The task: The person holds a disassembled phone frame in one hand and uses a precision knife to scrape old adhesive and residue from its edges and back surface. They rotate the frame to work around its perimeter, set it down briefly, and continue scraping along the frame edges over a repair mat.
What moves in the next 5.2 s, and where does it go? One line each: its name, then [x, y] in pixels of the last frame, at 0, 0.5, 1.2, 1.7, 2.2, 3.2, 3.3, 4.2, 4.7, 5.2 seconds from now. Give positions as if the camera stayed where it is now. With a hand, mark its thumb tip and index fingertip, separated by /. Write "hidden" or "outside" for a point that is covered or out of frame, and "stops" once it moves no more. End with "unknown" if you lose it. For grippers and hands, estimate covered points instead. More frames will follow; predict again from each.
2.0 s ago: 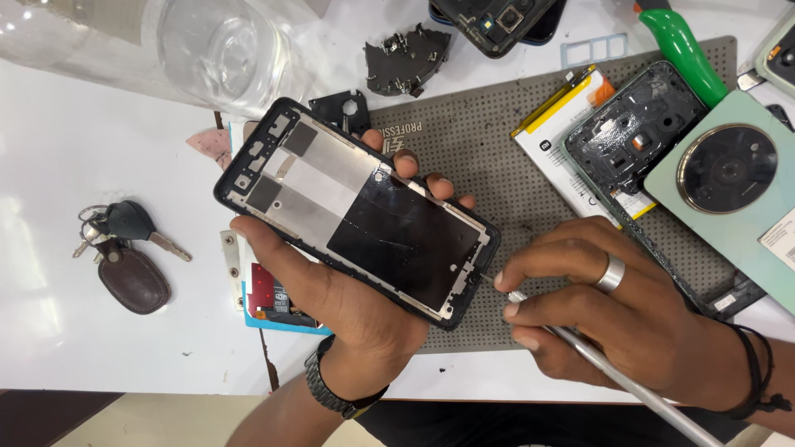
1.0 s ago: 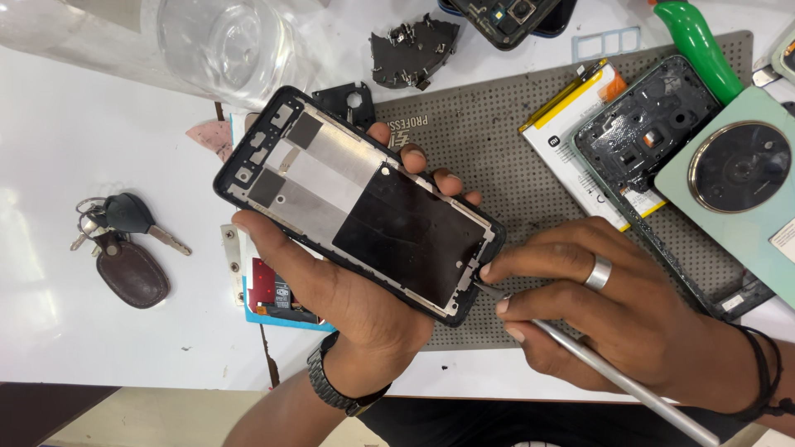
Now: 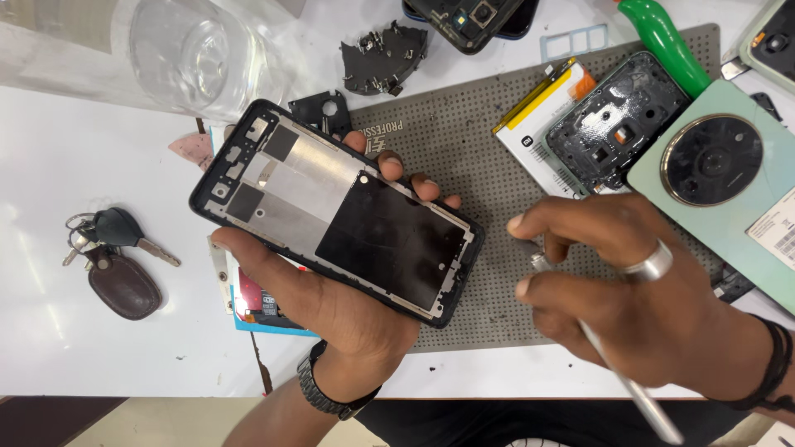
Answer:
black phone frame: [338, 214] [303, 235] [278, 274] [288, 284] [302, 290] [310, 303] [315, 305] outside outside outside
silver precision knife: [601, 348] [545, 366] [520, 412] [529, 408] [539, 404] [539, 406] [540, 407] outside outside outside
left hand: [215, 243]/[358, 144] [183, 263]/[329, 170] [189, 332]/[320, 227] [199, 360]/[338, 232] [217, 388]/[349, 222] [231, 419]/[344, 235] [242, 433]/[351, 243] outside outside outside
right hand: [529, 292]/[530, 275] [503, 379]/[463, 297] [438, 385]/[448, 370] [452, 372]/[465, 355] [461, 372]/[470, 360] [462, 372]/[469, 363] [462, 372]/[466, 362] outside/[477, 445] outside outside/[487, 445]

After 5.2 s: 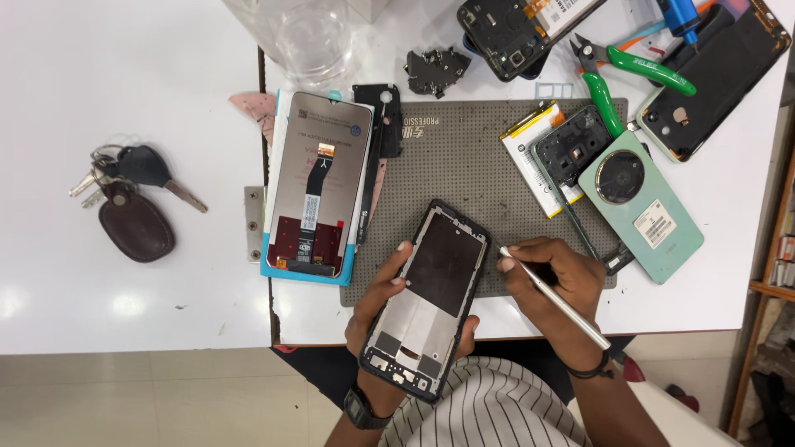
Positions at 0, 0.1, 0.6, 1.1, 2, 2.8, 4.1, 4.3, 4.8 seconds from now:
black phone frame: [426, 299] [426, 301] [432, 309] [435, 299] [439, 284] [442, 278] [472, 266] [489, 229] [458, 181]
silver precision knife: [551, 294] [550, 297] [554, 301] [556, 290] [556, 277] [564, 272] [582, 261] [584, 244] [566, 224]
left hand: [474, 318]/[411, 270] [477, 319]/[405, 272] [483, 325]/[412, 279] [484, 316]/[413, 269] [487, 301]/[416, 257] [491, 303]/[418, 255] [525, 299]/[459, 228] [535, 261]/[483, 177] [499, 226]/[455, 128]
right hand: [503, 261]/[515, 255] [503, 264]/[514, 255] [507, 266]/[515, 261] [509, 259]/[516, 251] [507, 243]/[518, 238] [512, 238]/[523, 232] [530, 232]/[536, 224] [534, 208]/[538, 198] [531, 190]/[537, 180]

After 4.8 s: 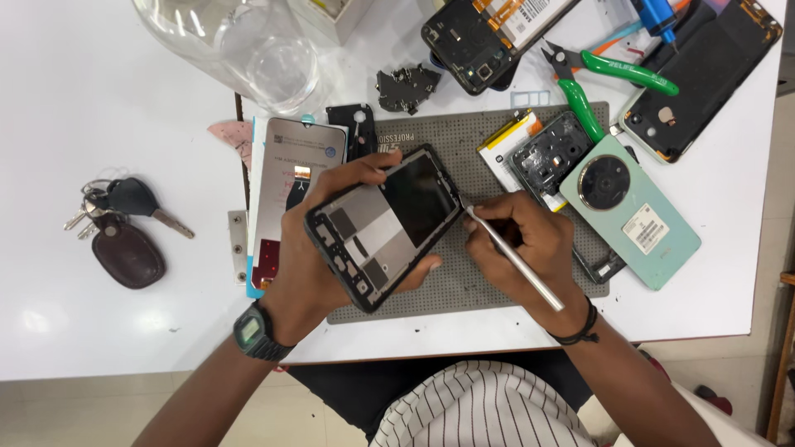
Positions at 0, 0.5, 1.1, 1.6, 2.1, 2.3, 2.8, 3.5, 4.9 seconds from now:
black phone frame: [386, 227] [375, 196] [412, 264] [422, 283] [453, 222] [465, 220] [469, 215] [509, 251] [464, 210]
silver precision knife: [512, 256] [507, 234] [506, 239] [502, 306] [524, 252] [533, 251] [540, 252] [542, 248] [531, 243]
replacement screen on blue-white box: [292, 180] [292, 180] [292, 180] [292, 180] [306, 198] [308, 196] [291, 208] [587, 58] [602, 8]
black tweezers: [353, 140] [353, 140] [353, 140] [353, 140] [353, 140] [353, 140] [353, 140] hidden [365, 151]
stained pink cloth: [231, 138] [231, 138] [231, 138] [231, 138] [231, 138] [231, 138] [231, 138] [231, 138] [289, 137]
left hand: [431, 268]/[379, 178] [425, 228]/[366, 146] [437, 300]/[417, 214] [389, 380]/[309, 280] [347, 288]/[261, 233] [349, 283]/[273, 236] [322, 292]/[262, 248] [576, 207]/[563, 82] [333, 213]/[325, 183]
right hand: [478, 222]/[482, 213] [473, 209]/[473, 196] [445, 295]/[472, 212] [439, 318]/[452, 255] [457, 284]/[499, 214] [464, 282]/[510, 212] [468, 282]/[516, 210] [479, 273]/[530, 207] [467, 276]/[509, 211]

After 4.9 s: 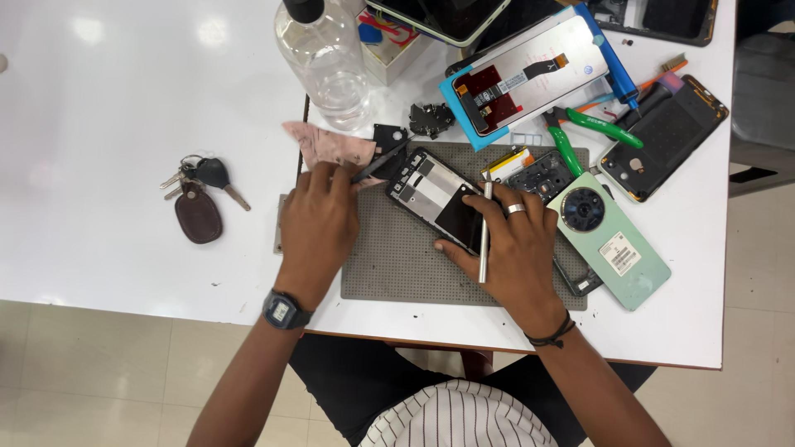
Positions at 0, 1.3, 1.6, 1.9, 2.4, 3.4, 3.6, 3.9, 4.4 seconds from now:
black phone frame: [440, 199] [467, 209] [465, 211] [418, 172] [457, 185] [428, 181] [428, 185] [440, 194] [446, 195]
silver precision knife: [484, 227] [493, 218] [493, 221] [489, 236] [498, 215] [497, 204] [486, 221] [486, 229] [485, 229]
replacement screen on blue-white box: [527, 77] [537, 48] [520, 57] stops
black tweezers: [379, 163] [345, 144] stops
left hand: [349, 190]/[347, 168] [566, 78]/outside [557, 103]/[530, 14] [545, 137]/[521, 52] [425, 127]/[401, 95] [398, 121]/[446, 113] [400, 131]/[447, 124] [404, 135]/[459, 127] [414, 135]/[474, 129]
right hand: [438, 249]/[471, 201] [448, 238]/[481, 189] [447, 236]/[485, 190] [454, 229]/[485, 187] [447, 230]/[485, 185] [475, 191]/[485, 175] [467, 203]/[483, 189] [470, 227]/[474, 204] [462, 212]/[467, 196]

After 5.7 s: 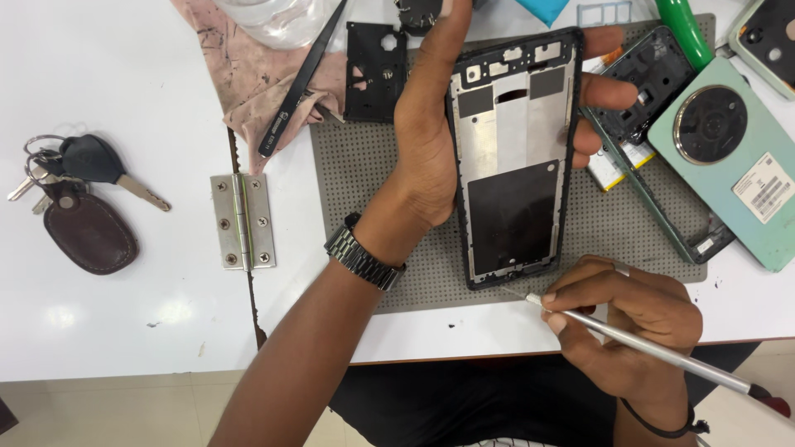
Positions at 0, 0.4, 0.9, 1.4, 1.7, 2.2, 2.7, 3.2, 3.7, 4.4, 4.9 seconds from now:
black phone frame: [513, 159] [513, 164] [506, 167] [502, 170] [510, 179] [506, 176] [504, 174] [505, 172] [502, 172] [503, 171] [511, 172]
silver precision knife: [631, 340] [630, 341] [619, 344] [583, 356] [570, 358] [576, 333] [564, 324] [557, 324] [571, 324] [557, 317] [558, 322]
left hand: [445, 19]/[602, 53] [440, 33]/[597, 52] [432, 34]/[586, 56] [451, 42]/[596, 59] [473, 61]/[605, 98] [472, 57]/[600, 92] [476, 46]/[598, 83] [479, 53]/[597, 96] [474, 56]/[592, 96] [480, 53]/[601, 99] [490, 54]/[602, 100]
right hand: [556, 308]/[559, 298] [554, 306]/[558, 295] [543, 305]/[550, 295] [522, 326]/[532, 307] [508, 333]/[516, 315] [517, 322]/[524, 306] [503, 316]/[516, 299] [499, 318]/[506, 303] [499, 312]/[510, 299] [493, 314]/[501, 303] [496, 319]/[499, 302]

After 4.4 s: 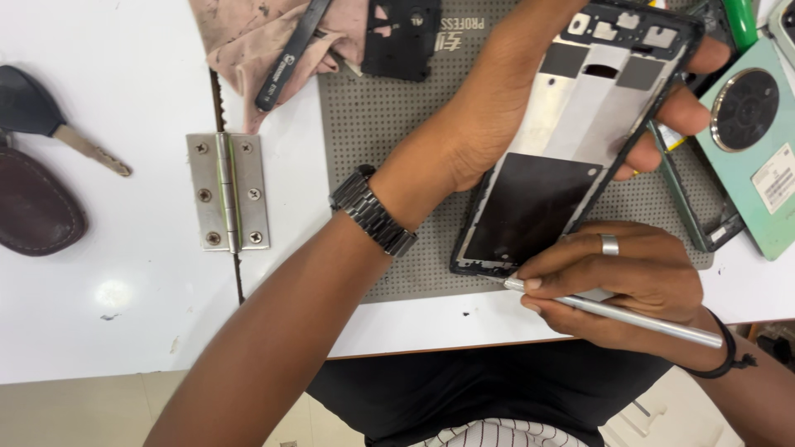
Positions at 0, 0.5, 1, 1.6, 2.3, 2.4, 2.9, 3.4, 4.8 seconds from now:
black phone frame: [566, 145] [578, 147] [575, 144] [569, 124] [577, 116] [582, 112] [582, 117] [588, 106] [591, 106]
silver precision knife: [605, 309] [607, 314] [605, 310] [628, 310] [650, 276] [656, 274] [661, 289] [653, 283] [655, 284]
left hand: outside/[693, 66] outside/[691, 68] outside/[687, 68] outside outside outside outside outside outside
right hand: [529, 304]/[539, 293] [534, 310]/[541, 293] [524, 304]/[536, 289] [539, 294]/[546, 275] [566, 265]/[572, 254] [565, 265]/[573, 255] [557, 267]/[576, 262] [544, 271]/[569, 265] [552, 265]/[577, 260]

